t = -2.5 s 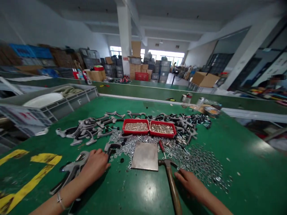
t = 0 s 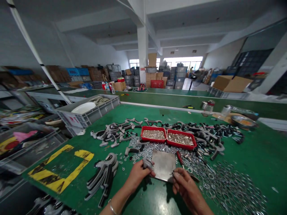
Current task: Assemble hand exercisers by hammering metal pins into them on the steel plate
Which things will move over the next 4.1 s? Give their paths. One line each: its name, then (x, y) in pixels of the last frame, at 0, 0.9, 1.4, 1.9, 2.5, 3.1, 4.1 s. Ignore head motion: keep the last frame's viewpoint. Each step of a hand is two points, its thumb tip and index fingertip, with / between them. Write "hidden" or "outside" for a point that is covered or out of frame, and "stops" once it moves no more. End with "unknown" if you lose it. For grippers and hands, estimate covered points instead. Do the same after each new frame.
gray and black exerciser handle with short head: (148, 164) (159, 207) (155, 214) (163, 207) outside (165, 178) (175, 178)
metal coil spring with adjusting screw: (173, 174) (170, 214) outside (180, 210) (175, 202) (166, 163) (170, 165)
left hand: (152, 167)/(152, 163) (171, 213)/(168, 205) outside/(162, 203) (170, 212)/(164, 200) outside/(180, 206) (171, 166)/(170, 172) (176, 168)/(177, 169)
right hand: (177, 174)/(175, 173) (176, 211)/outside outside (176, 209)/(177, 204) (171, 199)/(171, 201) (214, 176)/(214, 181) (178, 185)/(174, 175)

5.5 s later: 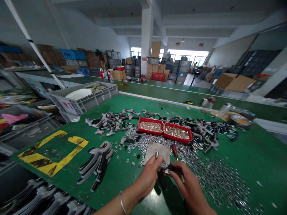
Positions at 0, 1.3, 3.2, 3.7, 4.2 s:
gray and black exerciser handle with short head: (161, 173) (159, 171) (158, 157) stops
left hand: (162, 156)/(164, 161) (158, 162)/(157, 166) (170, 146)/(170, 143) (179, 133)/(177, 129) (158, 146)/(156, 149)
right hand: (172, 173)/(171, 169) (160, 178)/(163, 178) unknown

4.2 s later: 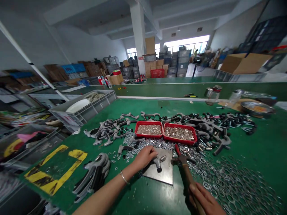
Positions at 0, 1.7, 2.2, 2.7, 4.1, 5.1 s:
gray and black exerciser handle with short head: (157, 164) hidden hidden (170, 197) outside (157, 180)
gray and black exerciser handle with hooked head: hidden hidden hidden (131, 129) (165, 209) (155, 165)
left hand: (156, 153)/(154, 156) (136, 130)/(138, 128) (148, 113)/(147, 113) (132, 122)/(135, 121) outside/(162, 203) (170, 130)/(171, 132)

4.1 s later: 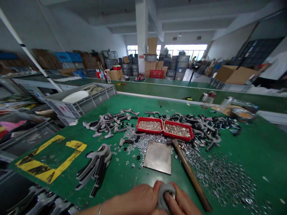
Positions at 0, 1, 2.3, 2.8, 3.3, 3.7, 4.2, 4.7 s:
wooden-handled claw hammer: (188, 168) (188, 168) (188, 168) (181, 150) (177, 154) (188, 162) (185, 158) (185, 158)
red-handled screwdriver: (174, 141) (174, 141) (174, 141) (174, 141) (174, 141) (174, 141) (175, 142) (174, 133)
gray and black exerciser handle with short head: (170, 202) (156, 171) (156, 170) (162, 166) (163, 166) (161, 165) (156, 157) (158, 160)
gray and black exerciser handle with hooked head: (163, 195) (154, 158) (160, 160) (159, 156) (159, 155) (161, 155) (166, 163) (167, 164)
metal coil spring with adjusting screw: hidden (163, 156) hidden (163, 157) (163, 156) (165, 154) (160, 151) (161, 151)
left hand: (167, 211)/(162, 188) (170, 127)/(171, 129) (160, 154)/(159, 156) (160, 165)/(161, 156) (159, 167)/(154, 146) (161, 161)/(155, 144) (158, 162)/(156, 150) (160, 163)/(159, 150)
right hand: (165, 189)/(161, 187) (173, 128)/(172, 128) (165, 150)/(165, 153) (181, 154)/(183, 155) (176, 161)/(177, 166) (192, 165)/(189, 173) (175, 142)/(178, 145) (176, 142)/(177, 140)

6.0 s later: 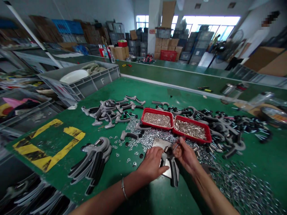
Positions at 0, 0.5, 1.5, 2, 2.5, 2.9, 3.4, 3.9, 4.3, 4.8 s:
red-handled screwdriver: (178, 144) (186, 145) (188, 145) (189, 147) stops
gray and black exerciser handle with short head: (163, 160) (163, 161) (162, 165) (163, 170) (165, 170) (163, 168) stops
gray and black exerciser handle with hooked head: (173, 167) (173, 167) (174, 167) (175, 170) (177, 171) (174, 167) (174, 162) stops
left hand: (168, 167)/(166, 151) (167, 167)/(165, 151) (167, 166)/(164, 152) (168, 155)/(166, 156) (167, 153)/(164, 153) (167, 154)/(165, 153) (167, 153)/(162, 152) (163, 149)/(162, 151) (166, 149)/(163, 150) (166, 151)/(166, 153)
right hand: (182, 138)/(176, 143) (180, 145)/(178, 148) (187, 142)/(180, 147) (174, 157)/(170, 152) (175, 158)/(170, 152) stops

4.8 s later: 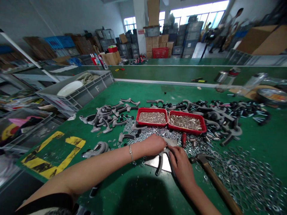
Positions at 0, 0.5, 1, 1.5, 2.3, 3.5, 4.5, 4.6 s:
red-handled screwdriver: (184, 140) (182, 138) (178, 140) (169, 144) (171, 143) (180, 157) stops
gray and black exerciser handle with short head: (160, 163) (159, 157) (159, 154) (159, 155) (158, 156) (158, 157) stops
left hand: (162, 147)/(162, 149) (161, 154)/(158, 144) (161, 157)/(159, 148) (162, 158)/(159, 147) (162, 155)/(158, 147) (146, 117)/(148, 118) (158, 145)/(158, 147) (161, 146)/(161, 147)
right hand: (171, 154)/(167, 147) (183, 142)/(187, 142) (171, 141)/(171, 142) (164, 144)/(166, 144) (164, 147)/(165, 147) (170, 121)/(169, 122) (158, 114)/(158, 114) (159, 115)/(159, 115)

